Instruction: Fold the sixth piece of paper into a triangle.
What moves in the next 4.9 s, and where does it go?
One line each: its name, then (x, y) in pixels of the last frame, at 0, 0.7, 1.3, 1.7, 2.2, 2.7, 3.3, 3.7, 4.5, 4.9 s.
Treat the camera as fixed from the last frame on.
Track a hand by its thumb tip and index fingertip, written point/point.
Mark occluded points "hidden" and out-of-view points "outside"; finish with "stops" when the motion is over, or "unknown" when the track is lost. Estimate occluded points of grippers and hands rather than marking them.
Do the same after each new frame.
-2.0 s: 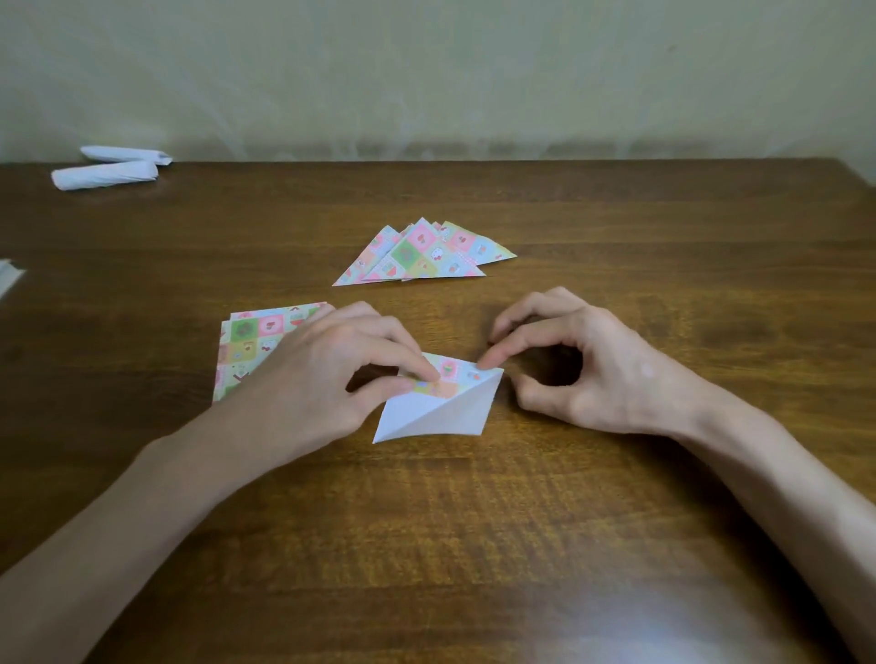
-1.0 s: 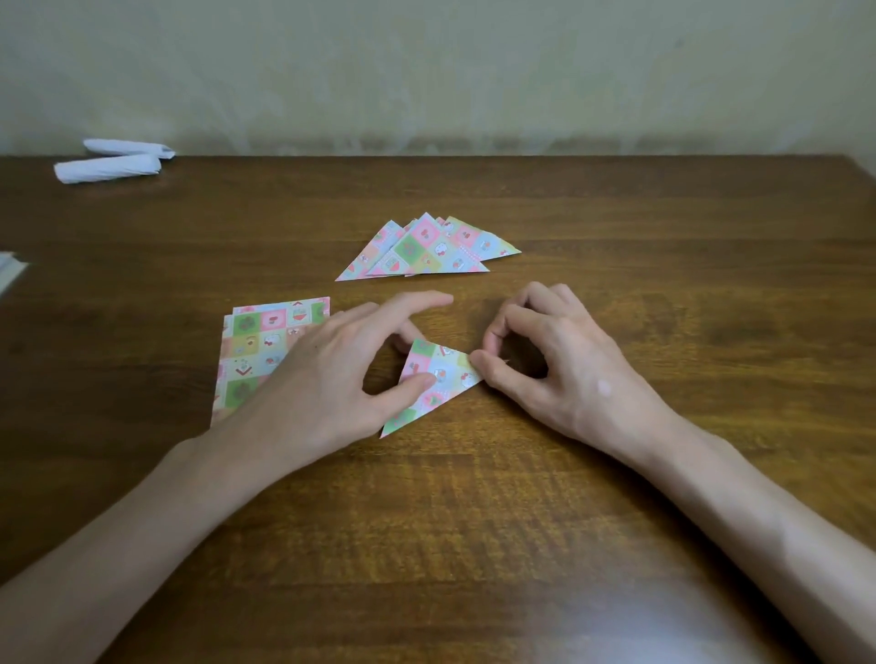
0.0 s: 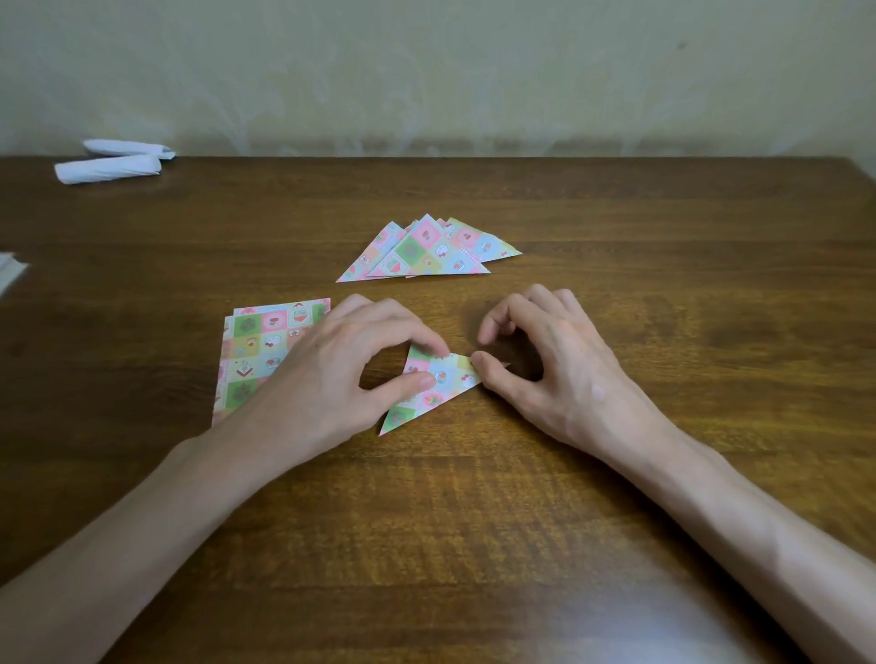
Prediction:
left hand: (434, 378)/(448, 353) (432, 375)/(447, 362) (443, 391)/(446, 371) (449, 402)/(450, 371) (446, 401)/(448, 368) (434, 398)/(488, 361) (436, 404)/(460, 385) (430, 388)/(437, 389) (426, 415)/(452, 382) (385, 435)/(444, 373)
right hand: (476, 359)/(486, 350) (460, 382)/(462, 360) (451, 393)/(464, 364) (444, 397)/(465, 366) (492, 367)/(465, 352) (504, 369)/(477, 367) (469, 381)/(461, 356) stops

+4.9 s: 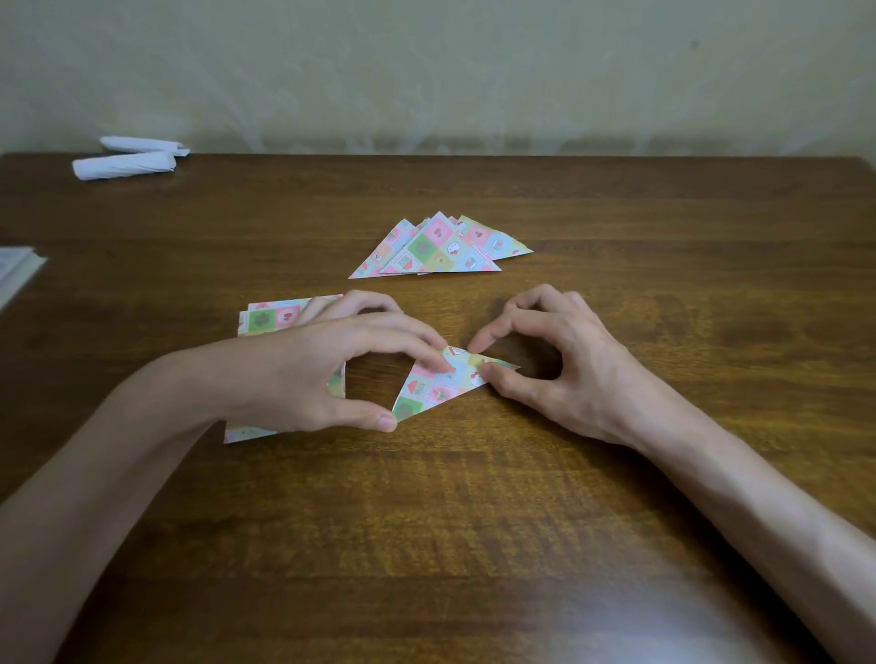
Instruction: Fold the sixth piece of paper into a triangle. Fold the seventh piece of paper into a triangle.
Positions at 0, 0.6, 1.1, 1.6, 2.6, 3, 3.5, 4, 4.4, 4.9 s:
pastel patterned origami paper: (442, 375) (443, 370) (444, 367) (447, 374) (459, 322) (469, 322) (452, 298) (455, 275) (468, 246) (470, 255)
left hand: (398, 429)/(456, 369) (437, 401)/(448, 331) (443, 397)/(443, 307) (441, 391)/(435, 345) (438, 338)/(440, 338) (451, 344)/(438, 360) (415, 313)/(413, 330) (408, 296)/(415, 297) (349, 256)/(374, 261) (339, 253)/(366, 254)
right hand: (484, 376)/(468, 350) (473, 378)/(468, 346) (476, 367)/(473, 349) (470, 371)/(474, 361) (486, 337)/(490, 344) (473, 356)/(490, 376) (494, 321)/(495, 333) (510, 297)/(515, 288) (514, 242)/(524, 248) (521, 250)/(526, 250)

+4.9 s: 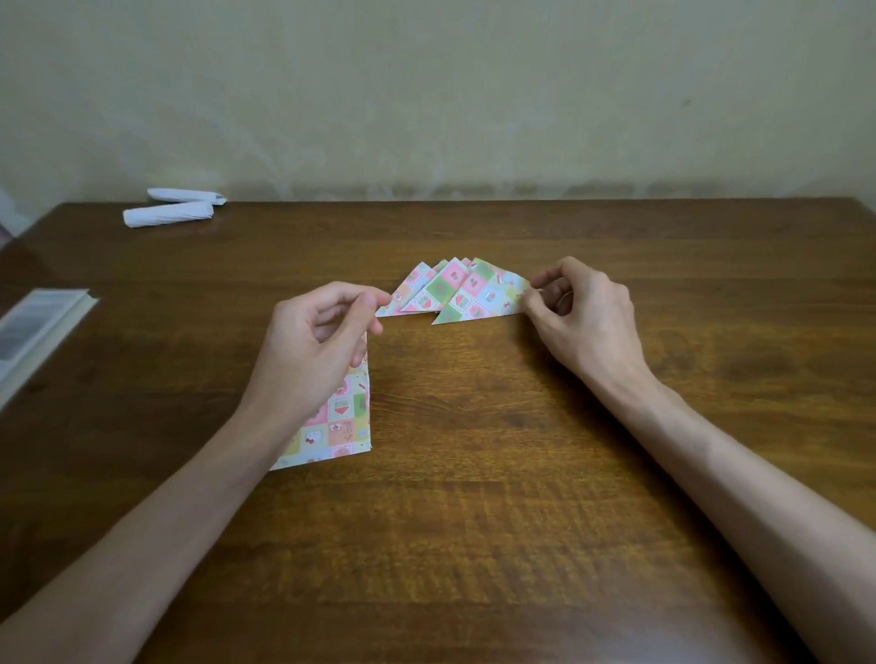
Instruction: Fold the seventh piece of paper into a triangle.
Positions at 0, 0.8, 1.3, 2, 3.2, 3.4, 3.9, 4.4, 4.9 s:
pastel patterned origami paper: (335, 416) (302, 405) (286, 413) (436, 326) (490, 387) stops
left hand: (366, 296)/(390, 297) (263, 269)/(279, 245) (279, 272)/(303, 254) (416, 344)/(419, 297) (468, 436)/(460, 419) (464, 419)/(457, 420) (457, 405)/(473, 367) (447, 396)/(458, 382) (444, 395)/(446, 397)
right hand: (531, 290)/(536, 290) (312, 427)/(346, 357) (306, 418)/(324, 380) (486, 377)/(485, 308) (513, 425)/(511, 432) (514, 414)/(511, 427) (504, 380)/(519, 400) (505, 374)/(514, 388) (499, 380)/(509, 385)

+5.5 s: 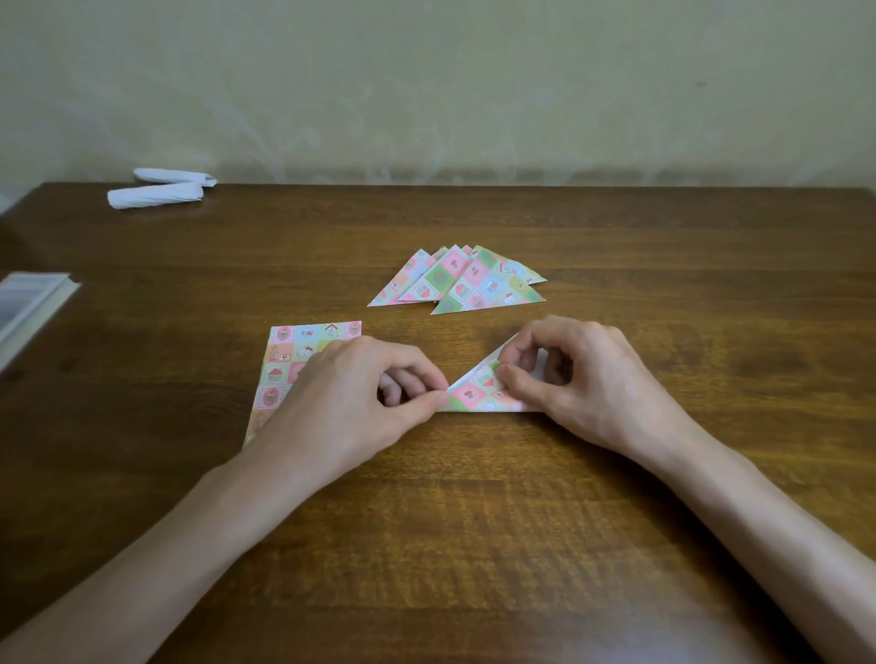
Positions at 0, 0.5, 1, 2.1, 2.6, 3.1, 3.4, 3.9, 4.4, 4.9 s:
left hand: (448, 398)/(451, 397) (447, 399)/(460, 396) (452, 399)/(477, 391) (428, 378)/(445, 380) (457, 390)/(452, 370) (454, 398)/(474, 385) (444, 397)/(464, 386) (436, 404)/(445, 399) (386, 378)/(467, 380) (354, 382)/(453, 384)
right hand: (501, 375)/(516, 381) (501, 369)/(510, 372) (504, 372)/(500, 376) (511, 385)/(494, 375) (512, 387)/(493, 376) (514, 387)/(498, 377) (512, 381)/(499, 379) stops

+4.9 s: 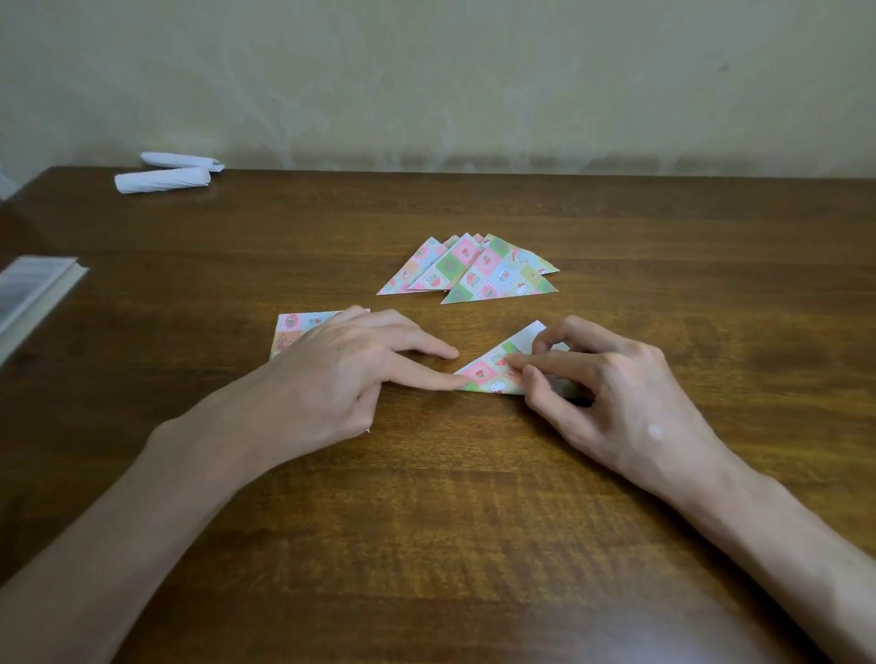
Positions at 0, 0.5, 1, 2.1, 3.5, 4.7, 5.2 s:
left hand: (364, 371)/(464, 374) (358, 376)/(458, 379) (360, 373)/(458, 381) (383, 375)/(447, 389) (463, 388)/(450, 394) (455, 372)/(500, 351) (455, 377)/(496, 362)
right hand: (529, 368)/(511, 366) (525, 371)/(513, 367) (510, 396)/(487, 369) (514, 387)/(490, 366) (506, 416)/(463, 384) (514, 372)/(497, 355) (483, 371)/(510, 374)

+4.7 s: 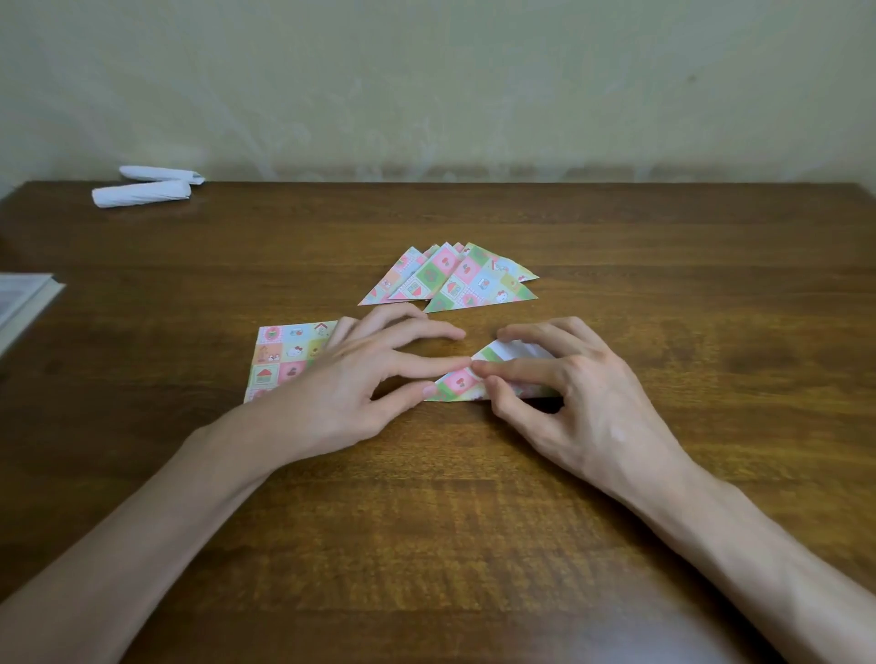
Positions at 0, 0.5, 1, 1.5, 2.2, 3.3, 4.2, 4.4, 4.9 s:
left hand: (436, 381)/(480, 359) (435, 386)/(476, 370) (455, 385)/(473, 374) (455, 394)/(478, 371) (454, 395)/(476, 377) (440, 383)/(448, 371) (429, 399)/(512, 379) (408, 403)/(526, 371) (405, 396)/(541, 371)
right hand: (493, 379)/(478, 363) (462, 380)/(490, 381) (460, 392)/(488, 380) (463, 394)/(490, 382) (467, 396)/(485, 377) (479, 384)/(483, 294) (570, 337)/(537, 297) (572, 340)/(531, 309) (566, 339)/(524, 315)

